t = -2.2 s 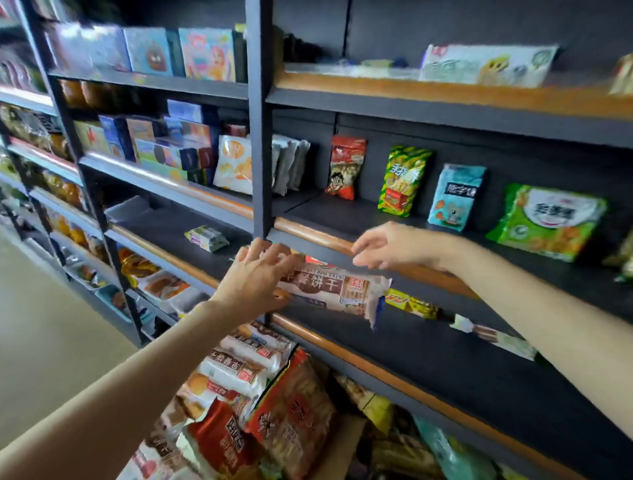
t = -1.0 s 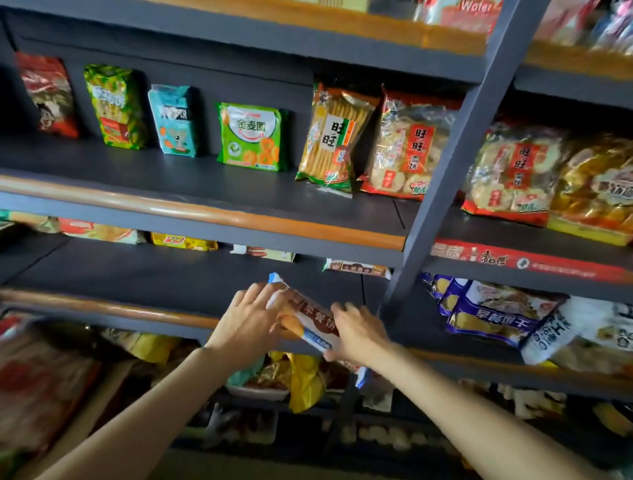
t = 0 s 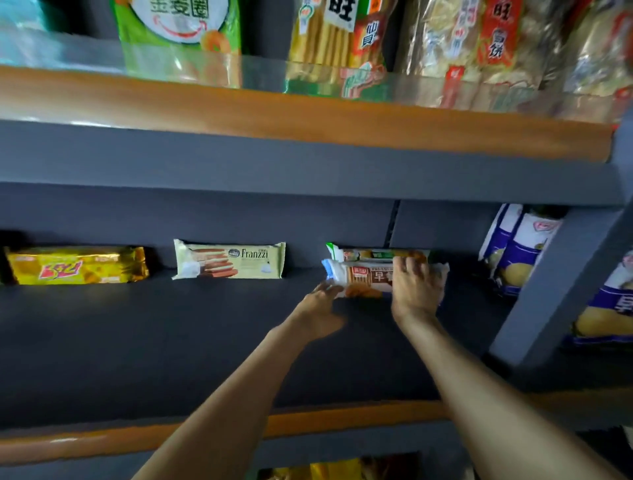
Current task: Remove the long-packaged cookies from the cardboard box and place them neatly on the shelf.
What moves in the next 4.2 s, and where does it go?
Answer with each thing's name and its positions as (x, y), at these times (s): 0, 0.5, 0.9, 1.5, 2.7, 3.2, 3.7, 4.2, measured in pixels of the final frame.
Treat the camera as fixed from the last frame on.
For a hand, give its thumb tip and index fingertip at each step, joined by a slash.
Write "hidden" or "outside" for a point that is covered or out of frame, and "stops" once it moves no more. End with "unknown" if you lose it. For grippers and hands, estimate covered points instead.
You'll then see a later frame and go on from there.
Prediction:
long biscuit pack with green ends: hidden hidden hidden hidden outside (373, 301) (397, 301) (407, 298)
left hand: (340, 314)/(345, 279) (277, 326)/(282, 300) unknown
right hand: (403, 285)/(399, 257) (360, 335)/(342, 286) outside unknown

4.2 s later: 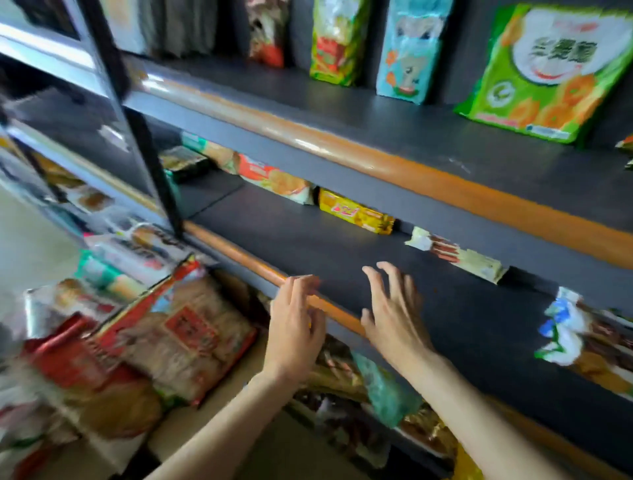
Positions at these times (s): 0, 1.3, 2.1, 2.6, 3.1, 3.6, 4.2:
long biscuit pack with red ends: (129, 259) (60, 217) (475, 348) (597, 370) outside hidden hidden
left hand: (314, 308)/(323, 282) outside (432, 430)/(415, 357) (523, 380)/(524, 332) (528, 379)/(531, 346) (124, 296)/(133, 265) outside
right hand: (366, 322)/(367, 274) (105, 227)/(58, 185) (432, 338)/(453, 356) (632, 407)/(611, 352) (613, 415)/(602, 360) (210, 275)/(210, 252) (72, 320)/(99, 302)

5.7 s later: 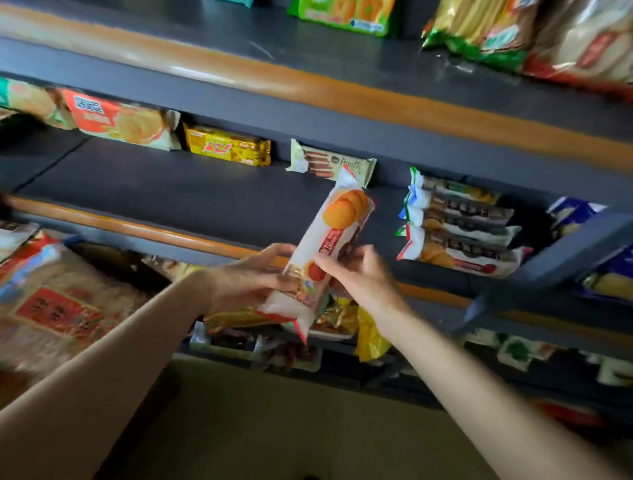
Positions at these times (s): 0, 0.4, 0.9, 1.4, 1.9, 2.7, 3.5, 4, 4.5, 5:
long biscuit pack with red ends: (321, 249) (402, 204) (472, 190) (467, 187) hidden hidden (468, 182) stops
long biscuit pack with red ends: outside outside outside outside outside outside (155, 327) (346, 268) (437, 211) (466, 201)
left hand: (307, 290)/(311, 254) (368, 224)/(357, 205) (426, 206)/(426, 177) (397, 205)/(399, 185) (41, 294)/(40, 263) outside unknown
right hand: (308, 253)/(331, 257) (403, 230)/(423, 187) (485, 210)/(480, 171) (445, 210)/(445, 170) (117, 256)/(95, 226) outside (78, 234)/(57, 202) (326, 288)/(358, 255) (453, 228)/(446, 190) (465, 213)/(473, 177)

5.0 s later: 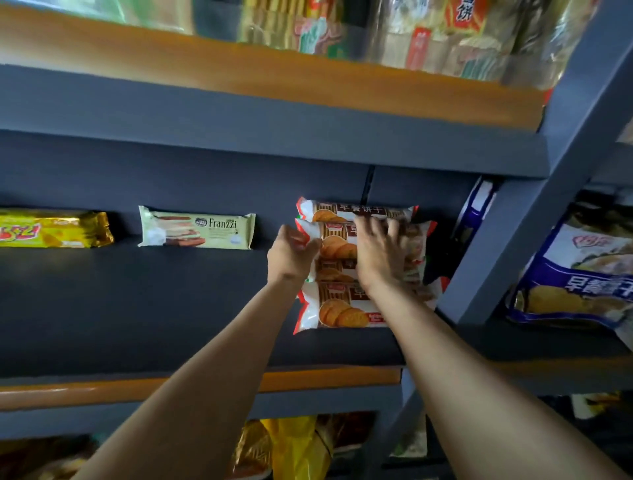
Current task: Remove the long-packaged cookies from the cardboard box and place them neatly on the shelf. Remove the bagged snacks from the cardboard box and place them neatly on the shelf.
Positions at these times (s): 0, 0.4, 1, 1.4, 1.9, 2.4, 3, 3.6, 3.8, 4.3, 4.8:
long biscuit pack with green ends: hidden hidden hidden hidden hidden hidden (302, 269) (371, 260) (375, 261) hidden hidden
left hand: (318, 236)/(305, 238) (190, 313)/(188, 288) unknown
right hand: (362, 252)/(357, 208) (277, 321)/(272, 273) unknown

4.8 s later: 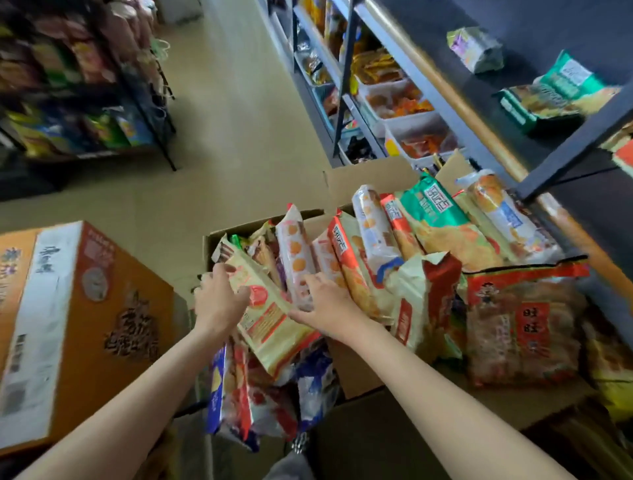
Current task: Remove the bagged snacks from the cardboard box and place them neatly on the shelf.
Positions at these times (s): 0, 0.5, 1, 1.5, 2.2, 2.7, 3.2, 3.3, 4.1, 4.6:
pale yellow soda cracker pack: (265, 312) (303, 269) hidden hidden hidden hidden hidden hidden hidden hidden
left hand: (243, 286)/(234, 269) (259, 252)/(252, 245) unknown
right hand: (286, 307)/(298, 275) (299, 263)/(317, 236) unknown

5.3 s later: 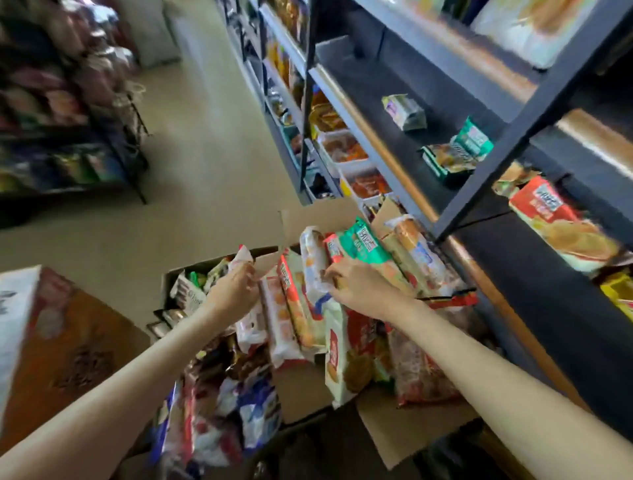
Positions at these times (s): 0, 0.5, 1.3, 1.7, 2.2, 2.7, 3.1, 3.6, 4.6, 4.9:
long biscuit pack with red ends: (249, 307) (235, 291) outside hidden hidden hidden outside outside outside hidden
left hand: (252, 289)/(253, 273) (204, 326)/(201, 310) (557, 187)/(608, 90) unknown
right hand: (327, 288)/(329, 279) (230, 331)/(254, 291) outside unknown

